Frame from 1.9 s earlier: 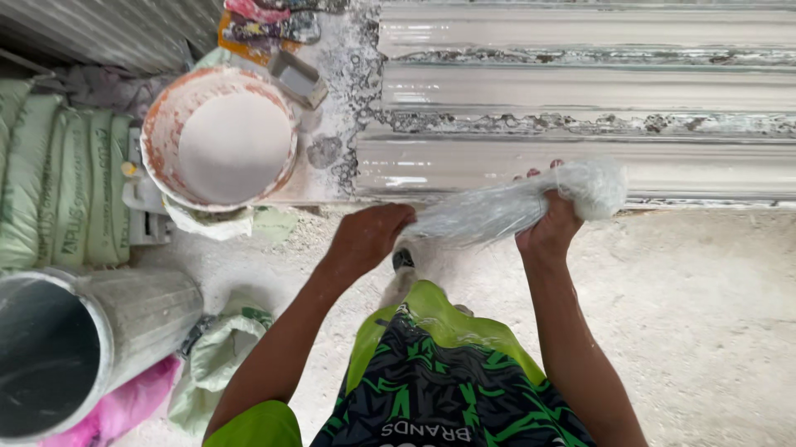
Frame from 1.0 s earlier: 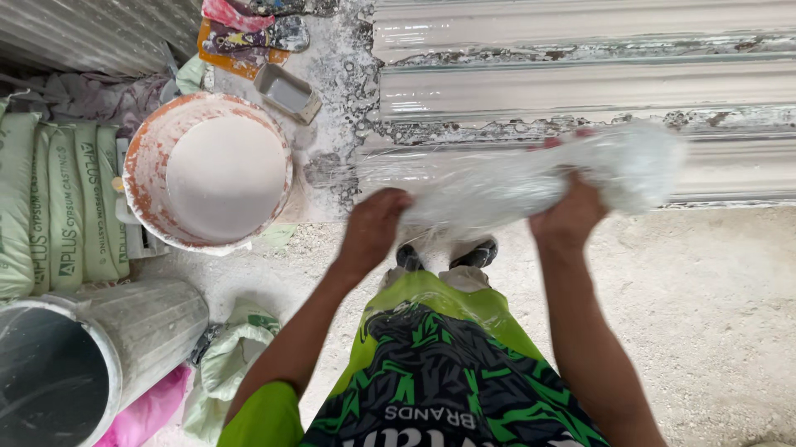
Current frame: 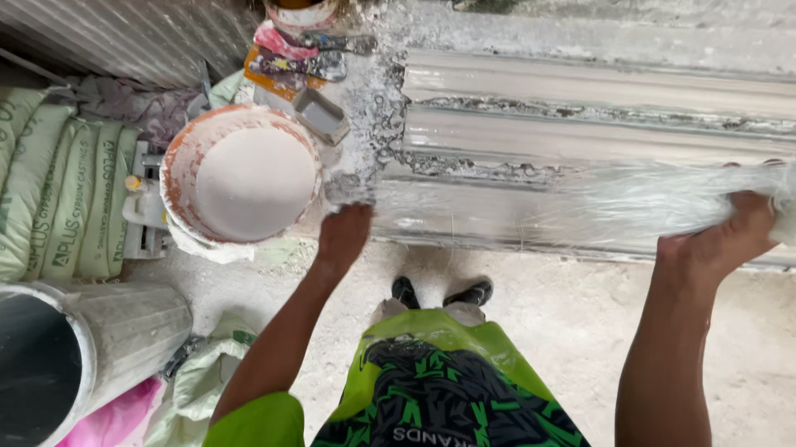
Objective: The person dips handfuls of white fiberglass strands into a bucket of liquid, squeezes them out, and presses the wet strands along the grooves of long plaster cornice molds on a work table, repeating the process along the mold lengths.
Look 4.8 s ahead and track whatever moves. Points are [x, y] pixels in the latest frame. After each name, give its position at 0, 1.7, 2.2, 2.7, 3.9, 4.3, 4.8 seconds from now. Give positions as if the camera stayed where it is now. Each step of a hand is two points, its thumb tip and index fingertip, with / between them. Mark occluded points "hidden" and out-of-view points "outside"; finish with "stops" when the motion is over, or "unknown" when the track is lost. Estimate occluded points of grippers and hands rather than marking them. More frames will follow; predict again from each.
bundle of white fiberglass strands: [690, 199] [599, 210] [683, 203] [776, 177] outside outside outside
left hand: [358, 218]/[368, 211] [494, 236]/[497, 227] [572, 230]/[561, 225] [517, 219]/[500, 208] [589, 226]/[570, 210] [575, 231]/[577, 223] [666, 238]/[666, 232]
right hand: [753, 183]/[755, 166] [617, 205]/[628, 196] [702, 200]/[709, 179] [788, 178]/[785, 180] outside outside outside

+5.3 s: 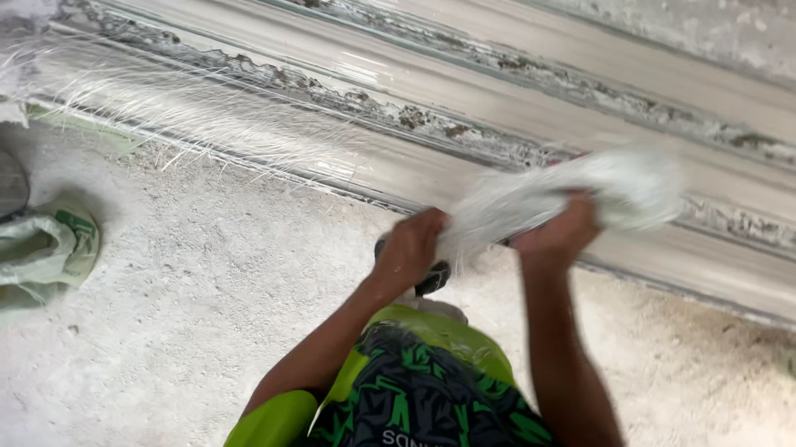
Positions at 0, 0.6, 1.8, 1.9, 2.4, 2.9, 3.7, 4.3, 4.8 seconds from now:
bundle of white fiberglass strands: [566, 192] [576, 207] [718, 267] outside [780, 251] [760, 259] outside outside outside
left hand: [432, 222]/[437, 210] [425, 214]/[433, 211] [496, 241]/[494, 240] [474, 219]/[472, 214] [559, 247]/[557, 244] [627, 266]/[629, 263] [558, 234]/[557, 222] [570, 238]/[567, 229] [709, 291]/[709, 287]
right hand: [586, 188]/[585, 177] [598, 201]/[597, 190] [709, 284]/[699, 247] outside/[795, 266] [790, 254]/[779, 251] [770, 255]/[758, 252] outside outside outside

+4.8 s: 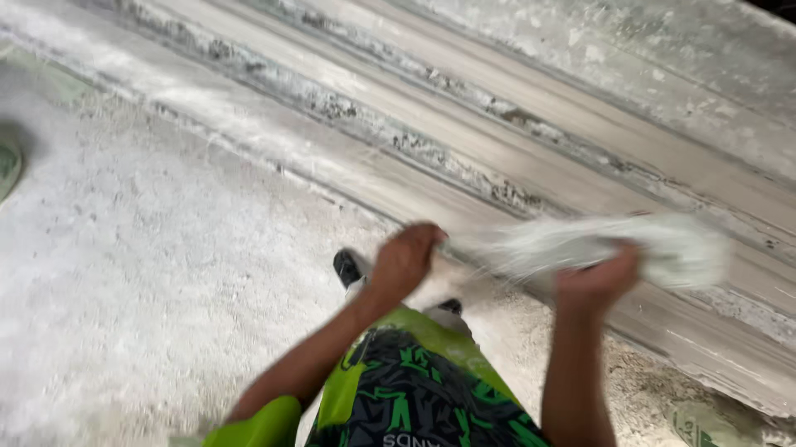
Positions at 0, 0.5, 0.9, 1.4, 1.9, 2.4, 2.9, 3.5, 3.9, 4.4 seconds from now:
bundle of white fiberglass strands: [603, 246] [575, 257] [678, 254] [652, 280] [577, 283] [672, 318] outside outside [760, 344] outside
left hand: [434, 233]/[439, 231] [484, 252]/[486, 242] [384, 178]/[379, 168] [449, 245]/[450, 243] [483, 280]/[486, 269] [468, 249]/[458, 222] [470, 239]/[453, 227] [509, 244]/[492, 235] [543, 204]/[529, 198] [567, 267]/[564, 263]
right hand: [619, 242]/[605, 241] [577, 245]/[583, 233] [732, 265]/[700, 254] [676, 276]/[669, 261] [601, 275]/[602, 263] [717, 327]/[701, 299] outside outside [756, 340]/[758, 340] [795, 376]/[791, 375]

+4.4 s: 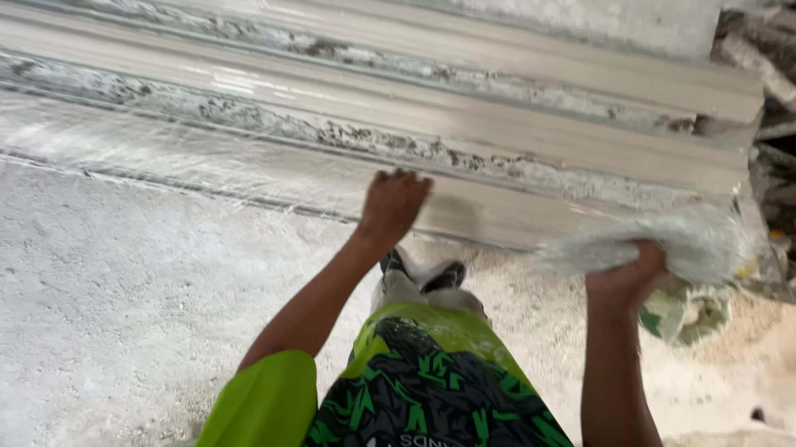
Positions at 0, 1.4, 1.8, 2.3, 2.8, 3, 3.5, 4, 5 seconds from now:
bundle of white fiberglass strands: [647, 243] [671, 253] outside [777, 227] [730, 247] outside outside outside outside
left hand: [416, 192]/[416, 188] [484, 245]/[471, 220] [487, 226]/[489, 218] [574, 254]/[573, 255] [635, 269]/[620, 276] [570, 235]/[560, 230] [618, 256]/[612, 253] [685, 268]/[675, 269] [721, 288]/[701, 268]
right hand: [643, 237]/[641, 237] [670, 249]/[648, 239] [780, 223]/[763, 223] outside/[764, 219] [757, 246]/[718, 228] outside outside outside outside

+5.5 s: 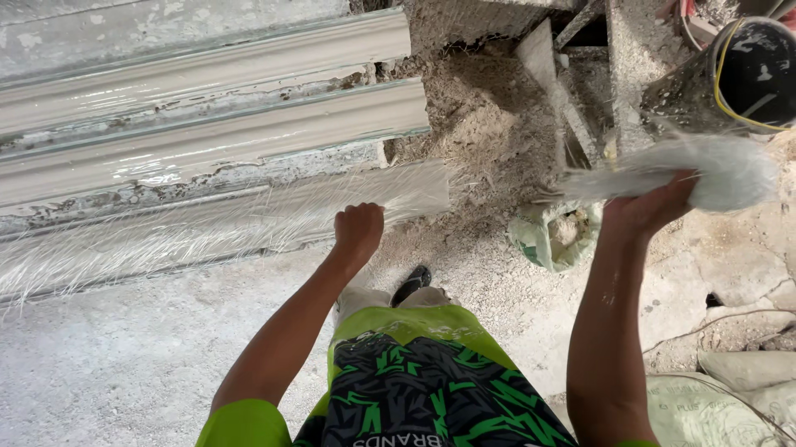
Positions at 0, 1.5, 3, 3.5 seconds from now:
bundle of white fiberglass strands: [678, 170] [359, 119] outside outside
left hand: [385, 209]/[375, 218] [137, 228]/[140, 229] outside outside
right hand: [698, 169]/[693, 152] [352, 106]/[350, 94] outside outside

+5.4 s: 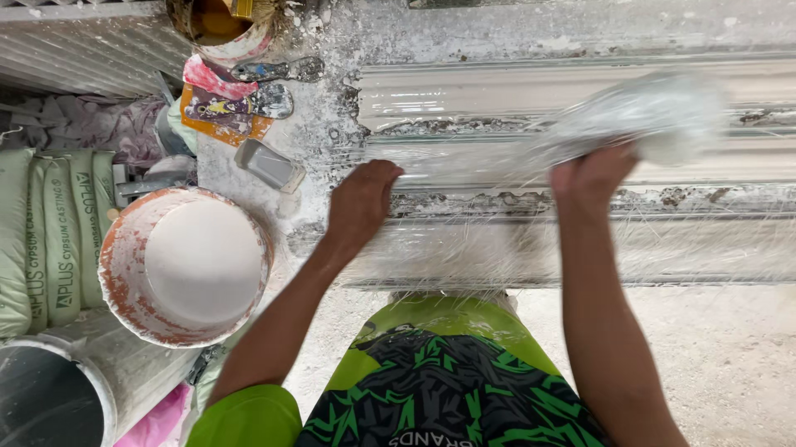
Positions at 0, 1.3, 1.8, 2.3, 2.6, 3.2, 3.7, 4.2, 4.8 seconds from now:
bundle of white fiberglass strands: [634, 122] [642, 141] [586, 165] [661, 151] outside outside [777, 152] [771, 165] outside
left hand: [393, 177]/[397, 173] [454, 199]/[458, 199] [500, 209]/[504, 199] [609, 196]/[596, 174] [534, 181]/[531, 177] [552, 178]/[546, 180] [629, 194]/[624, 193] [680, 203]/[675, 198] outside/[781, 189]
right hand: [638, 130]/[611, 110] [625, 163]/[627, 136] [566, 171]/[583, 153] [689, 132]/[657, 125] outside outside outside/[785, 144] [783, 172]/[764, 155] outside

